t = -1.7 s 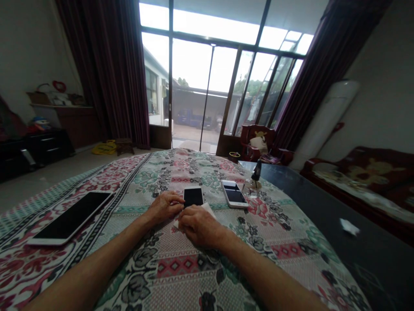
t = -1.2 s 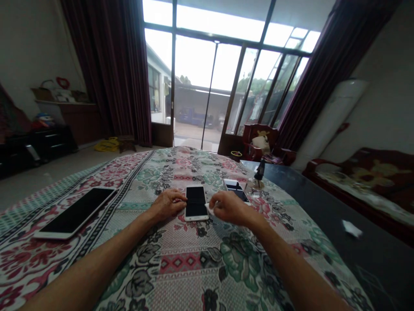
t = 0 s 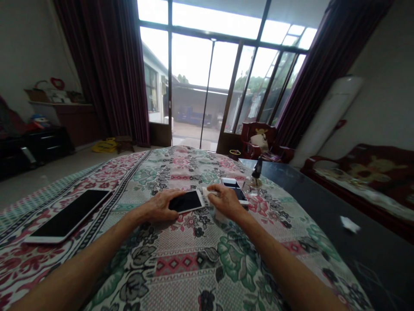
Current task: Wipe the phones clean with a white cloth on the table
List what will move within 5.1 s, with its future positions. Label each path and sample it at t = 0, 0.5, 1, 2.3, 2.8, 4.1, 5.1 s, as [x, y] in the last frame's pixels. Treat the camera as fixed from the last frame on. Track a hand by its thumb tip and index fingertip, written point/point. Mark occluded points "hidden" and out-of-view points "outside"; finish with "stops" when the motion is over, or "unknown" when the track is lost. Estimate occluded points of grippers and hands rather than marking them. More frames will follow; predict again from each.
white wiping cloth: [208, 194] [205, 191] [203, 195] [201, 195] [200, 194] hidden [199, 198]
left hand: [178, 213]/[188, 194] [177, 211]/[185, 191] [178, 211]/[185, 191] [178, 212]/[184, 190] [179, 211]/[184, 190] [179, 211]/[184, 189] [168, 214]/[175, 188]
right hand: [212, 195]/[206, 190] [208, 190]/[203, 186] [206, 195]/[200, 192] [206, 198]/[199, 198] [202, 195]/[201, 198] unknown

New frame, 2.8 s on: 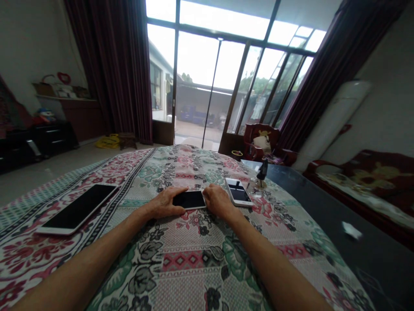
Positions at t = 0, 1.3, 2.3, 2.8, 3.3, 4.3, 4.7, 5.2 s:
white wiping cloth: [204, 194] hidden [204, 197] [184, 203] [205, 197] [206, 195] [192, 198] [185, 201]
left hand: [184, 209]/[189, 189] [184, 209]/[189, 188] [174, 211]/[180, 186] [176, 210]/[181, 186] [172, 210]/[180, 186] [175, 210]/[180, 186] stops

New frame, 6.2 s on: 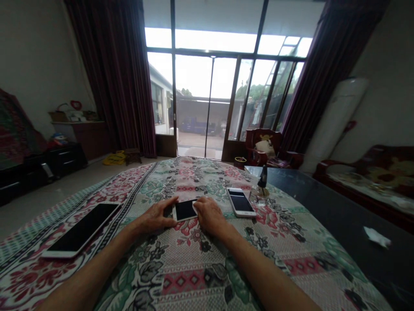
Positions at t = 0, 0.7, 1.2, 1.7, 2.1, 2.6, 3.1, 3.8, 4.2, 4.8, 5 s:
white wiping cloth: [195, 206] [196, 205] [197, 205] [200, 204] [191, 206] [192, 203] [198, 209] [201, 200] [193, 202] [181, 209] [179, 209]
left hand: [175, 223]/[179, 197] [175, 222]/[178, 198] [177, 221]/[179, 202] [177, 221]/[179, 202] [177, 221]/[175, 199] [176, 221]/[175, 197] [177, 221]/[174, 197] [176, 221]/[174, 195] [176, 222]/[172, 203] stops
right hand: [197, 209]/[195, 212] [191, 212]/[190, 205] [191, 210]/[190, 206] [193, 211]/[190, 203] [193, 214]/[186, 209] [193, 206]/[188, 201] [190, 212]/[187, 209] [202, 203]/[197, 199] [191, 208]/[188, 204] [186, 214]/[177, 209] [183, 214]/[174, 207]

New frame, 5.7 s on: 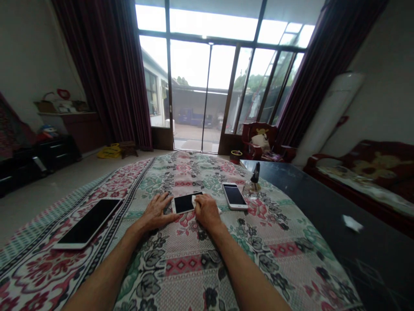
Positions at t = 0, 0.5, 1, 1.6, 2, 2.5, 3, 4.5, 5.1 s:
white wiping cloth: [196, 201] [206, 208] [201, 195] [200, 196] [204, 201] [202, 209] [204, 216] [192, 208] [201, 215]
left hand: [176, 215]/[172, 197] [176, 215]/[172, 197] [176, 215]/[173, 197] [176, 216]/[173, 198] [177, 215]/[173, 197] [176, 216]/[173, 198] [174, 217]/[173, 199] [171, 213]/[173, 199] [166, 205]/[174, 199]
right hand: [198, 203]/[193, 205] [184, 208]/[181, 208] [202, 196]/[197, 194] [201, 196]/[195, 193] [207, 202]/[201, 202] [206, 216]/[197, 210] [182, 221]/[177, 219] [195, 213]/[190, 214] [178, 220]/[175, 222]

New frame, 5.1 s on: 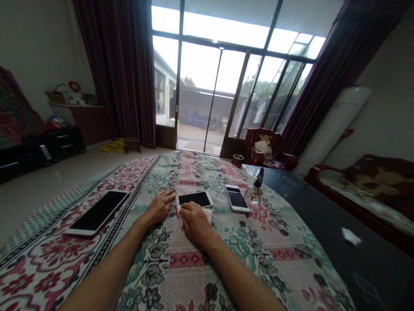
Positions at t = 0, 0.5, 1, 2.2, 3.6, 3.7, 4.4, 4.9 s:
white wiping cloth: [204, 214] [200, 211] [190, 204] [204, 194] [209, 198] [210, 200] [212, 210] [209, 194]
right hand: [182, 217]/[179, 219] [180, 213]/[176, 216] [178, 206]/[177, 209] [205, 193]/[202, 196] [213, 199]/[208, 199] [214, 200]/[209, 200] [217, 213]/[210, 212] [211, 195]/[207, 197]

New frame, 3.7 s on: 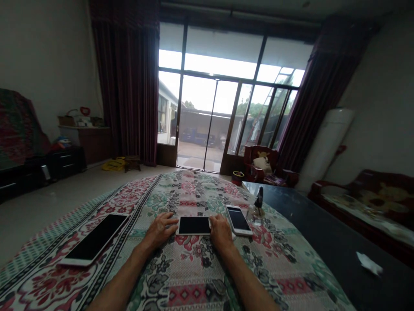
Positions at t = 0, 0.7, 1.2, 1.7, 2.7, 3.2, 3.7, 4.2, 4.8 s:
white wiping cloth: [211, 222] [213, 234] [209, 215] [213, 226] [213, 242] [206, 228] [210, 233] [208, 232] [201, 238]
right hand: [215, 223]/[210, 223] [218, 237]/[211, 236] [212, 217]/[208, 219] [216, 231]/[211, 230] [193, 243]/[190, 239] [208, 231]/[204, 234] [197, 235]/[194, 236] [196, 233]/[193, 236] [180, 243]/[178, 238]

